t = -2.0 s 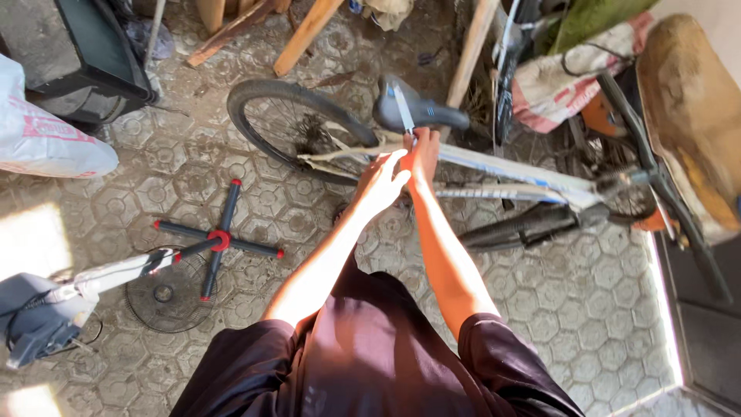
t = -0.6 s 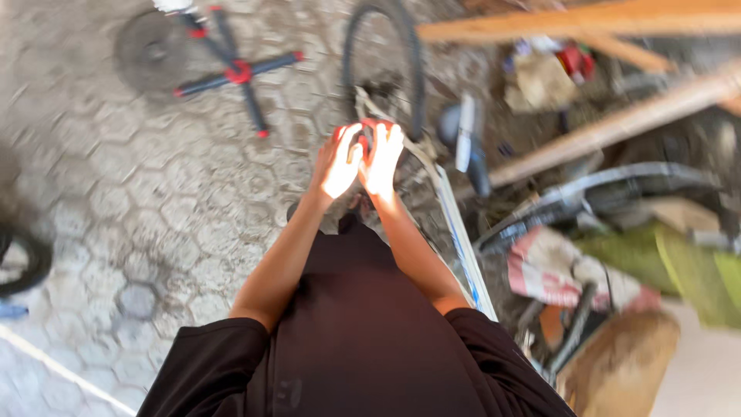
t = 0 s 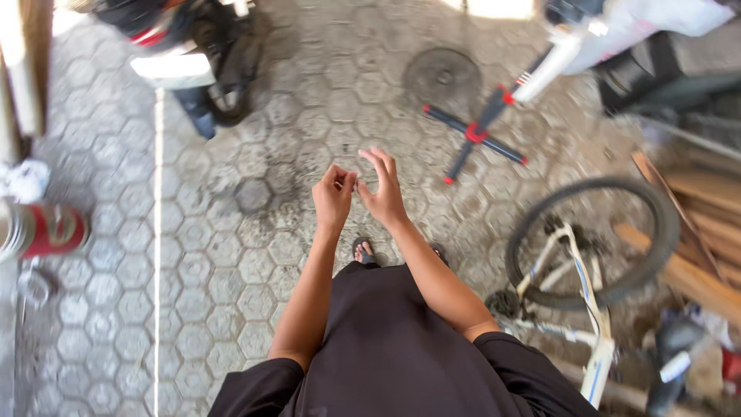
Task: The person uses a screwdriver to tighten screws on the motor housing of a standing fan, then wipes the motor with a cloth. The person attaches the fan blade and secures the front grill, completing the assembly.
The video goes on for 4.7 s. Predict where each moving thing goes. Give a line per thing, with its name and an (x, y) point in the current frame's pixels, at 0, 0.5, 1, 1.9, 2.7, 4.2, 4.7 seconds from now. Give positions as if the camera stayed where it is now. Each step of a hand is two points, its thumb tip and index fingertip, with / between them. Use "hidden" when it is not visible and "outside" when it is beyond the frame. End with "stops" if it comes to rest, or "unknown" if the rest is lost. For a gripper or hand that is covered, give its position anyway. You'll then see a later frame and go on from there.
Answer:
yellow and dark grey cloth: hidden outside outside (217, 36) outside outside (228, 1)
left hand: (355, 175)/(346, 169) (274, 145)/(256, 131) (253, 52)/(236, 41) (235, 53)/(227, 56) outside (222, 7)/(220, 20) (245, 11)/(233, 17)
right hand: (362, 183)/(364, 157) (294, 131)/(285, 116) (272, 44)/(264, 38) (250, 28)/(234, 17) outside (223, 2)/(223, 2) (218, 9)/(229, 16)

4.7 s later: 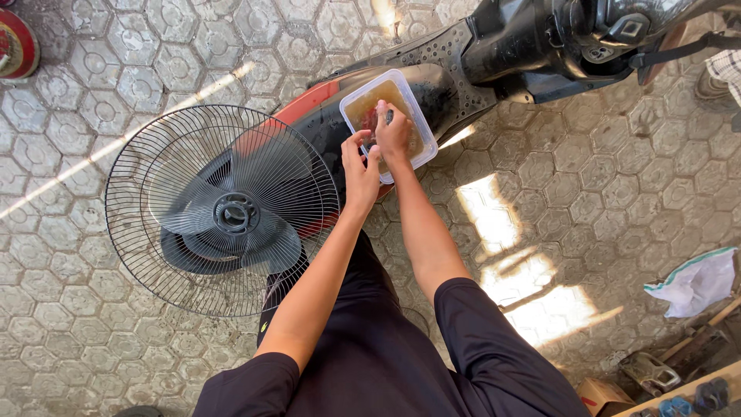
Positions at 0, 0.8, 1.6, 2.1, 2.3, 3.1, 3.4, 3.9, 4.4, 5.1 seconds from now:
yellow and dark grey cloth: (386, 120) (482, 202) outside outside outside outside outside outside outside outside
left hand: (376, 149)/(366, 132) (454, 197)/(456, 170) outside outside outside outside outside outside outside outside
right hand: (380, 99)/(379, 108) (472, 201)/(484, 194) outside outside outside outside outside outside outside outside

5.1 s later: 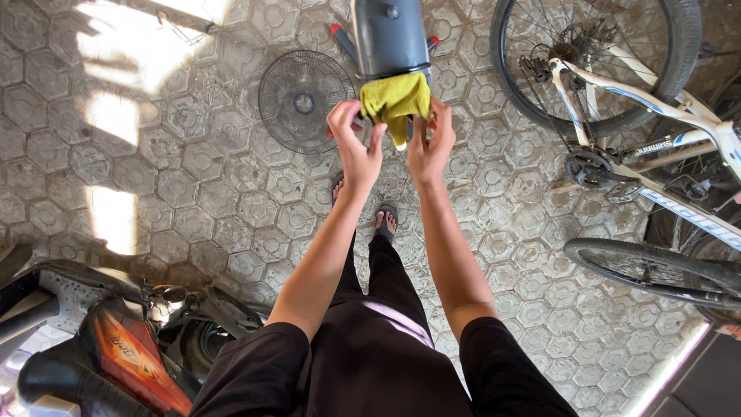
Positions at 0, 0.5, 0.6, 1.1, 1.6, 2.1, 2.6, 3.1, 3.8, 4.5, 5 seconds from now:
yellow and dark grey cloth: (395, 101) (371, 77) (383, 88) (387, 121) (358, 100) (364, 95) (363, 95) (376, 108) (415, 381) outside outside
left hand: (378, 123)/(358, 108) (328, 70)/(326, 64) (337, 79)/(336, 76) (361, 112)/(361, 106) (360, 89)/(320, 80) (366, 79)/(343, 64) (363, 76)/(340, 68) (360, 81)/(335, 60) (394, 257)/(384, 216) (271, 381)/(264, 364) outside
right hand: (422, 112)/(426, 99) (416, 65)/(417, 47) (432, 78)/(429, 62) (419, 102)/(427, 90) (391, 74)/(399, 43) (403, 70)/(405, 47) (395, 67)/(402, 41) (401, 88)/(410, 63) (395, 257)/(407, 227) (272, 406)/(267, 399) outside

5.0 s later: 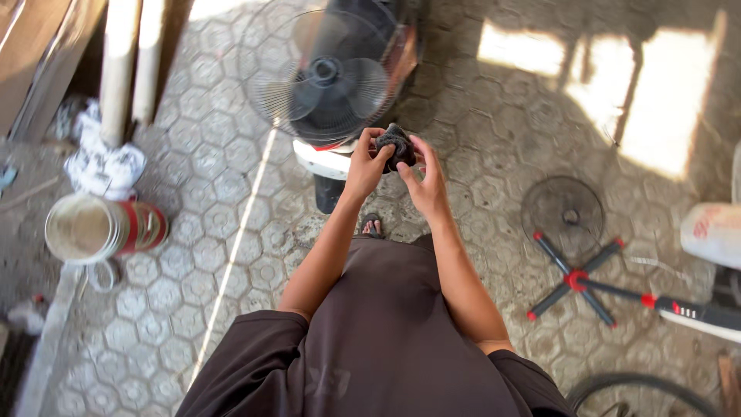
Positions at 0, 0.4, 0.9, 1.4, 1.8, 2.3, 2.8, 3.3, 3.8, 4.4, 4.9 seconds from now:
yellow and dark grey cloth: (396, 147) (335, 169) (354, 83) (334, 66) (338, 43) stops
black wire rear fan grill with open hub: (328, 67) (328, 67) (328, 67) (328, 67) (328, 67) (301, 146) (306, 136) (304, 138) (313, 117) (541, 66) (728, 261)
black plastic lock nut: (324, 71) (324, 71) (324, 71) (324, 71) (324, 71) (324, 71) (304, 141) (307, 180) (323, 170) (579, 148) (675, 315)
left hand: (392, 146)/(386, 135) (355, 159)/(348, 139) (373, 120)/(358, 102) (362, 119)/(348, 106) (305, 151)/(290, 143) (297, 170)/(282, 164) (323, 146)/(302, 130) (327, 172)/(298, 169) (333, 166)/(316, 148) (591, 153)/(597, 128) (650, 321)/(670, 305)
right hand: (397, 164)/(413, 136) (358, 159)/(362, 132) (369, 96)/(368, 81) (342, 82)/(341, 61) (354, 118)/(354, 103) (361, 89)/(356, 89) (366, 97)/(366, 70) (373, 103)/(375, 99) (398, 87)/(396, 87) (592, 153)/(595, 148) (609, 293)/(631, 311)

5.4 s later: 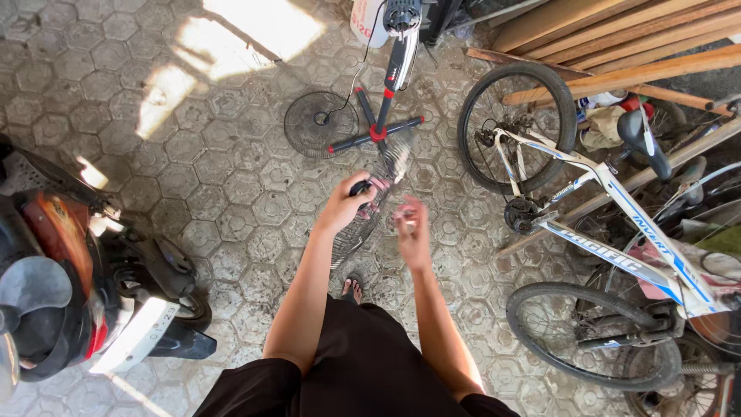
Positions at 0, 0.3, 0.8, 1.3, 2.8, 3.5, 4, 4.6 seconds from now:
black wire rear fan grill with open hub: (368, 203) (418, 164) (370, 43) outside (384, 28) (386, 21) (381, 30) (386, 30)
black plastic lock nut: (360, 188) (399, 142) outside (340, 6) (346, 64) (368, 45) (368, 43) (367, 35)
left hand: (378, 189)/(381, 184) (402, 177)/(407, 176) (336, 32)/(338, 29) (356, 69)/(357, 63) (351, 57)/(332, 43) (382, 48)/(378, 33) stops
right hand: (396, 214)/(404, 195) (438, 188)/(477, 156) (430, 109)/(452, 96) (410, 35)/(438, 31) (440, 48)/(441, 38) (441, 49)/(440, 42) (381, 52)/(391, 43) (381, 45)/(380, 41)

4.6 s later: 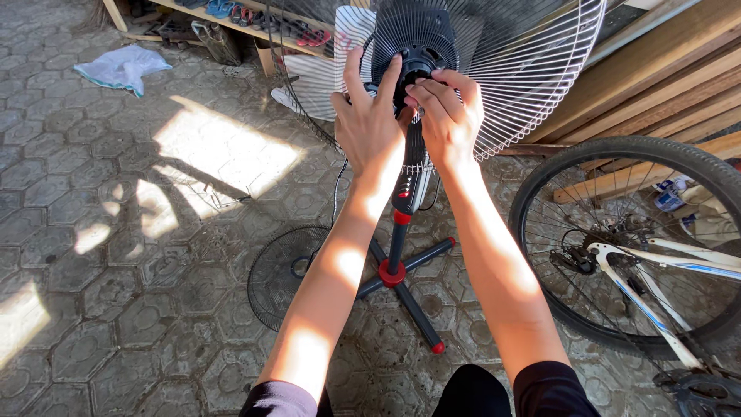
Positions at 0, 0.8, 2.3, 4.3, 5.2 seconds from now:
black wire rear fan grill with open hub: (423, 60) (402, 63) (424, 72) (417, 86) (417, 71)
black plastic lock nut: (373, 93) (385, 85) (385, 108) (383, 92) (383, 89)
left hand: (407, 108)/(396, 55) (407, 105)/(403, 61) (419, 118)/(391, 75) (409, 80)/(396, 83) (400, 74)/(389, 70)
right hand: (412, 98)/(411, 83) (415, 106)/(417, 91) (531, 125)/(515, 135) outside (516, 110)/(553, 99)

